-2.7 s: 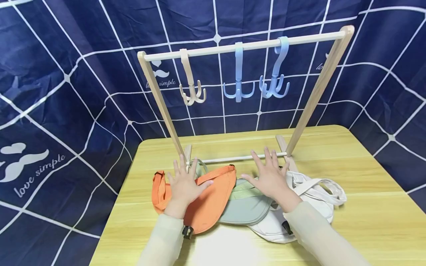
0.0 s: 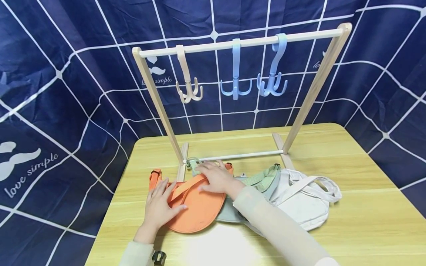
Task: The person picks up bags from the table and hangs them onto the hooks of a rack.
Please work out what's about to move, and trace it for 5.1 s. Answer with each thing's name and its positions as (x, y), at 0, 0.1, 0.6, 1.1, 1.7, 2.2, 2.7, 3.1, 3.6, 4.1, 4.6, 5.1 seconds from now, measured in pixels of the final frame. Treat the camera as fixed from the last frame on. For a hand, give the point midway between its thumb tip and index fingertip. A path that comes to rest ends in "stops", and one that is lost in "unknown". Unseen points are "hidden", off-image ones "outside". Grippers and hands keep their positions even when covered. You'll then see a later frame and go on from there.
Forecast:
orange crescent bag: (192, 202) (192, 202) (192, 203) (193, 204) (193, 208) (194, 208) (194, 213) (194, 217) (192, 215) (194, 208) (195, 198) (193, 181)
left hand: (187, 195) (187, 195) (186, 198) (185, 200) (183, 200) (182, 193) (182, 184) (182, 173) (179, 157) (176, 138) (172, 118) (170, 101)
right hand: (201, 180) (202, 181) (203, 183) (202, 183) (205, 185) (210, 180) (213, 173) (213, 165) (213, 151) (211, 135) (206, 118) (204, 102)

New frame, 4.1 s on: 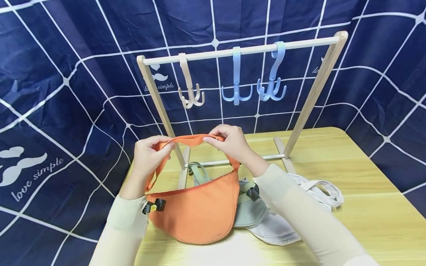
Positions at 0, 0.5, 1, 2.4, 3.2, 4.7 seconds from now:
orange crescent bag: (196, 211) (197, 202) (195, 185) (194, 168) stops
left hand: (179, 142) (175, 123) (173, 107) (177, 96) (177, 108) (181, 131)
right hand: (213, 140) (208, 123) (206, 107) (208, 99) (206, 110) (220, 123)

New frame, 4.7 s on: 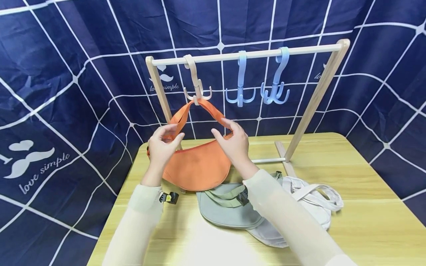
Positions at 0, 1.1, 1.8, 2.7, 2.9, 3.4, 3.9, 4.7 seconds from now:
left hand: (185, 130) (211, 165) (223, 184) (235, 200) (236, 202) (235, 206) (235, 205) (234, 195)
right hand: (223, 124) (237, 154) (245, 174) (253, 193) (255, 195) (256, 199) (257, 206) (256, 196)

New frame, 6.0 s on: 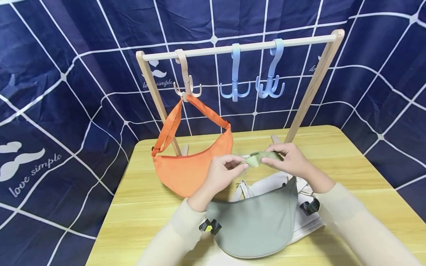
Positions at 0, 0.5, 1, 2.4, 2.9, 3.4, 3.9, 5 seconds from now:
gray-green crescent bag: (255, 225) (260, 224) (260, 223) (242, 184) (241, 178) (240, 176) stops
left hand: (254, 165) (254, 151) (250, 138) (229, 94) (228, 87) (228, 85) (227, 90) (229, 99)
right hand: (271, 161) (273, 147) (272, 135) (254, 94) (253, 85) (253, 81) (251, 85) (251, 94)

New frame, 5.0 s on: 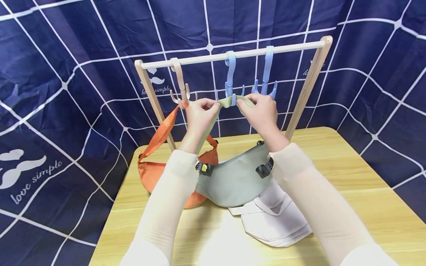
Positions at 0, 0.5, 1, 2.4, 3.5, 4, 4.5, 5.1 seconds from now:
left hand: (226, 104) (226, 107) (228, 113) (251, 160) (282, 202) (281, 208) (279, 210) (278, 210)
right hand: (246, 99) (247, 102) (251, 107) (276, 149) (290, 191) (290, 201) (292, 207) (295, 208)

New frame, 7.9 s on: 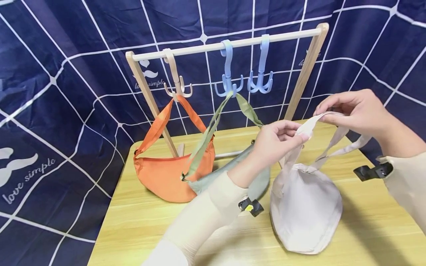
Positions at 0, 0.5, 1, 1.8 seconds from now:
white shoulder bag: (306, 209) (290, 192) (275, 181) (268, 173)
left hand: (313, 134) (300, 110) (277, 88) (265, 75)
right hand: (329, 116) (320, 98) (295, 77) (281, 66)

